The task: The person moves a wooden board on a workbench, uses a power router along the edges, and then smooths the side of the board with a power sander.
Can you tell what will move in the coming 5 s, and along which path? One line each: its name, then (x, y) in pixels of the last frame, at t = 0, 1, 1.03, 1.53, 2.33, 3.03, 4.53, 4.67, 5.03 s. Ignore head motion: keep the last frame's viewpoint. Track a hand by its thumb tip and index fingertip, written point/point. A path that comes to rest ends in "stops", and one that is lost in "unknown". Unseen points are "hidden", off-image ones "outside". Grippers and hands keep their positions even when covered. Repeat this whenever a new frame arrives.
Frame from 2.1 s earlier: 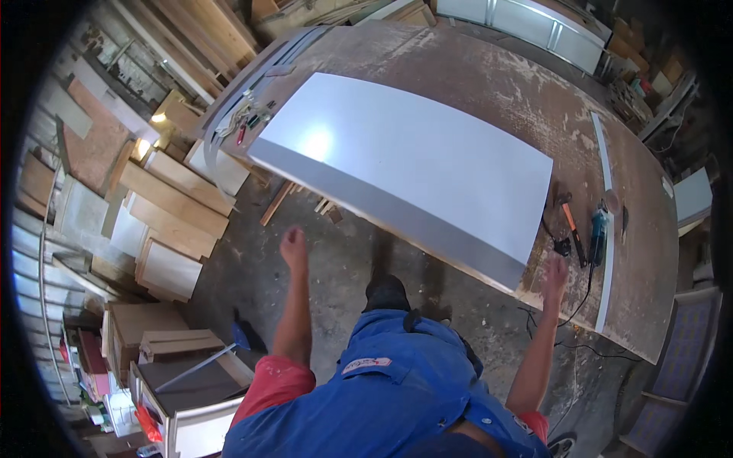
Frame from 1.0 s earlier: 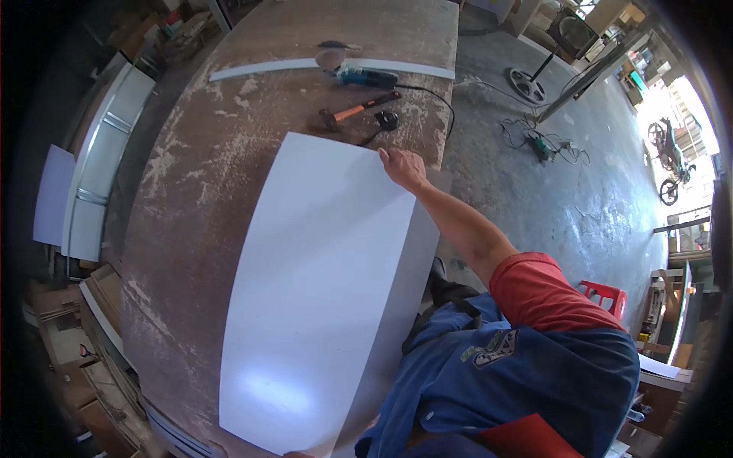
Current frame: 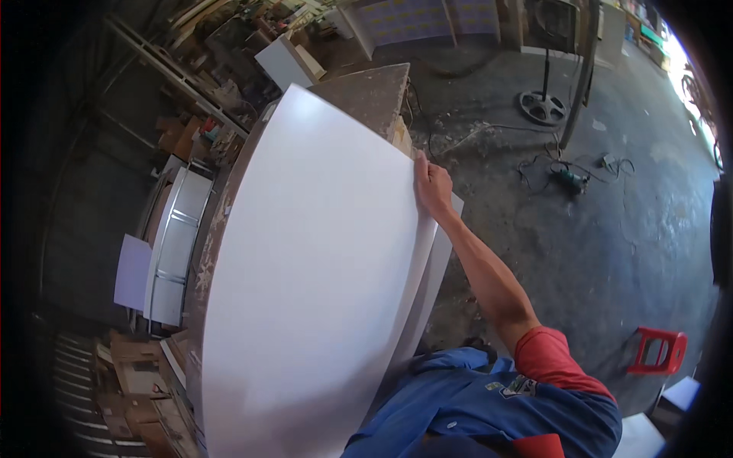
white laminated wooden board with grey strip: (321, 286) (430, 106) (430, 101) (415, 66) (375, 58) (339, 84) (319, 114) (321, 119) (355, 162)
left hand: (244, 402)/(244, 400) (355, 320)/(351, 323) (364, 315)/(359, 318) (454, 234)/(444, 246) (492, 111)/(490, 126) (453, 96)/(463, 103) (437, 90)/(444, 95) (431, 98)/(442, 101) (401, 69)/(414, 66)
right hand: (418, 155)/(418, 176) (479, 25)/(470, 32) (475, 21)/(466, 28) (419, 4)/(413, 12) (353, 22)/(353, 30) (300, 64)/(308, 69) (264, 124)/(269, 127) stops

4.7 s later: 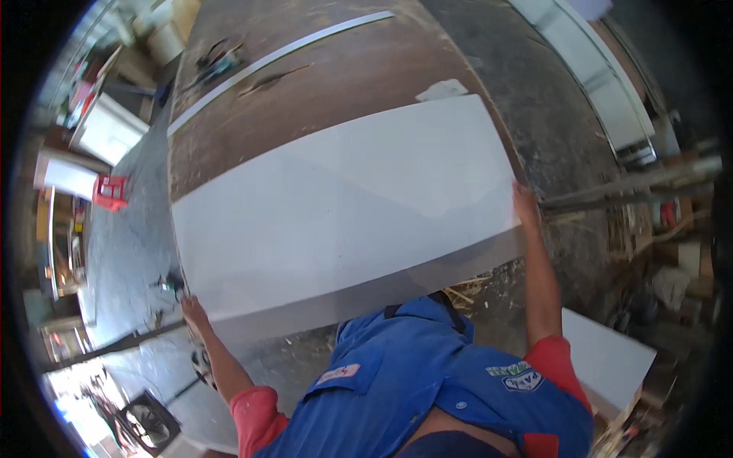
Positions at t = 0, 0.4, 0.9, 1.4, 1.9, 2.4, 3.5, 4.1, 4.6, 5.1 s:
white laminated wooden board with grey strip: (349, 218) (331, 209) (323, 203) (323, 172) (323, 169) (292, 211) (288, 202) (279, 216) (258, 236) (231, 234)
left hand: (193, 295)/(187, 294) (220, 338)/(214, 349) (251, 313)/(258, 319) (259, 284)/(247, 296) (196, 314)/(183, 329) (190, 304)/(185, 302) (216, 344)/(218, 343) (202, 384)/(205, 384) (170, 322)/(173, 320) (149, 253)/(152, 253)
right hand: (513, 180)/(513, 188) (504, 186)/(505, 191) (509, 172)/(504, 179) (516, 156)/(518, 159) (490, 187)/(496, 181) (461, 292)/(465, 287) (362, 350)/(368, 349) (199, 312)/(199, 307) (196, 300)/(198, 301) (184, 275)/(189, 274)

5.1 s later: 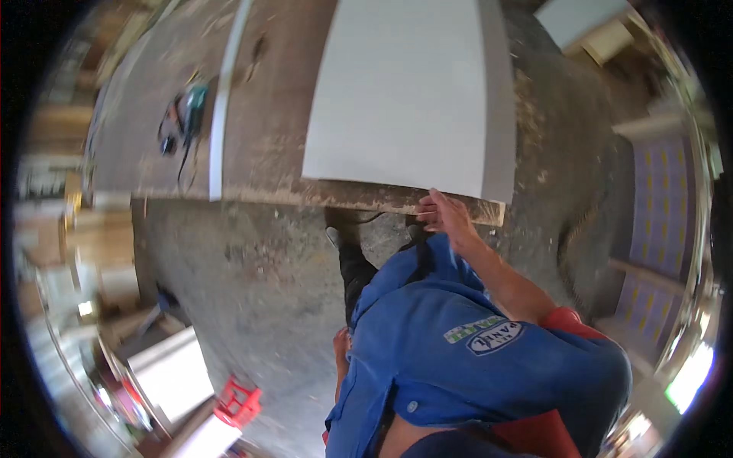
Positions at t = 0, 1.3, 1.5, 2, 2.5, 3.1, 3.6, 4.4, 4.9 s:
green power trim router: (374, 366) (374, 366) (374, 366) (374, 366) (374, 366) (374, 366) (374, 366) (369, 364) (350, 410)
left hand: (345, 328)/(347, 324) (305, 166)/(302, 169) (320, 155)/(321, 155) (354, 201)/(387, 185) (364, 175)/(384, 144) (363, 182)/(375, 151) (292, 349)/(291, 328) (314, 372)/(316, 356) (334, 395)/(354, 388)
right hand: (429, 194)/(424, 201) (417, 245)/(409, 241) (352, 299)/(349, 303) (252, 307)/(247, 306) (301, 359)/(299, 356) (341, 369)/(341, 369) (365, 361)/(368, 362) (364, 358)/(370, 355) (338, 405)/(356, 391)

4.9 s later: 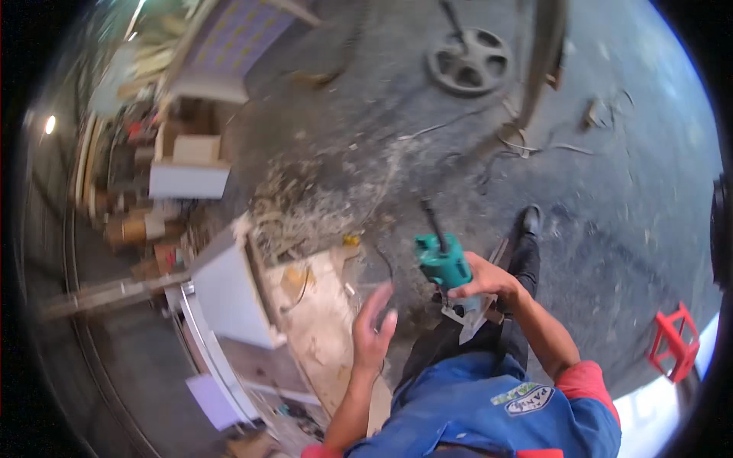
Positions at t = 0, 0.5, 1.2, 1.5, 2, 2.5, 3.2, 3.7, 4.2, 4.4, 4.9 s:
green power trim router: (452, 275) (287, 384) (236, 238) (219, 244) (222, 247) (222, 247) (224, 233) (222, 221) (222, 213) (222, 210) (223, 202)
left hand: (398, 314)/(388, 285) (266, 366)/(274, 354) (244, 268)/(234, 268) (241, 258)/(229, 260) (237, 255)/(228, 257) (235, 255)/(224, 259) stops
right hand: (451, 295)/(434, 267) (319, 386)/(313, 354) (242, 250)/(249, 226) (221, 253)/(233, 230) (220, 254)/(229, 231) (213, 256)/(224, 230) (207, 246)/(220, 219) (207, 235)/(218, 209) (205, 229)/(216, 201) (204, 226)/(217, 198) (205, 214)/(215, 188)

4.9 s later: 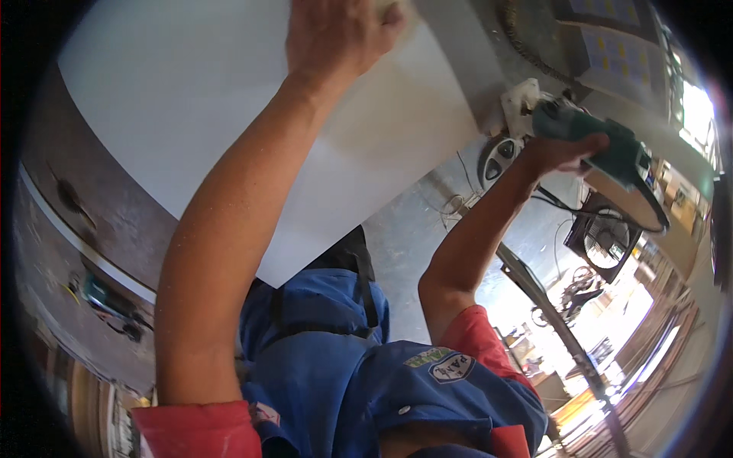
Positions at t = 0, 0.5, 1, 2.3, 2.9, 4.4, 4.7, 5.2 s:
green power trim router: (578, 135) (493, 216) (466, 264) (450, 315) (422, 269) (428, 250) stops
left hand: outside (382, 10)/outside (467, 264)/(480, 237) (463, 276)/(463, 266) (396, 273)/(403, 254) (384, 292)/(377, 276) (330, 305)/(322, 292) (155, 312)/(137, 306)
right hand: (604, 139)/(599, 130) (496, 214)/(494, 211) (448, 271)/(462, 256) (445, 319)/(450, 315) (419, 270)/(425, 266) (419, 284)/(419, 281) (410, 283)/(410, 279) (382, 267)/(383, 261)

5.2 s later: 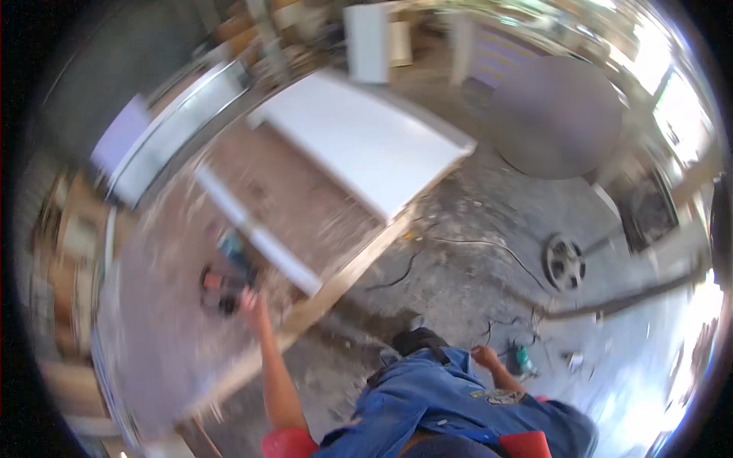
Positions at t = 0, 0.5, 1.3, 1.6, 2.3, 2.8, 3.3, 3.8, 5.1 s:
teal power sander with yellow disc: (235, 253) (245, 249) (320, 213) (394, 216) (499, 180) (486, 154) (481, 153) (482, 156) (527, 207)
left hand: (270, 287)/(257, 280) (260, 260)/(243, 262) (311, 260)/(322, 246) (360, 262)/(373, 255) (456, 221)/(455, 219) (414, 143)/(402, 129) unknown
right hand: (479, 349)/(479, 346) (439, 298)/(438, 295) (343, 228)/(337, 232) (419, 223)/(405, 228) (506, 197)/(495, 205) (502, 173)/(482, 180) (500, 171)/(480, 179) (501, 170)/(484, 179) (537, 230)/(517, 232)

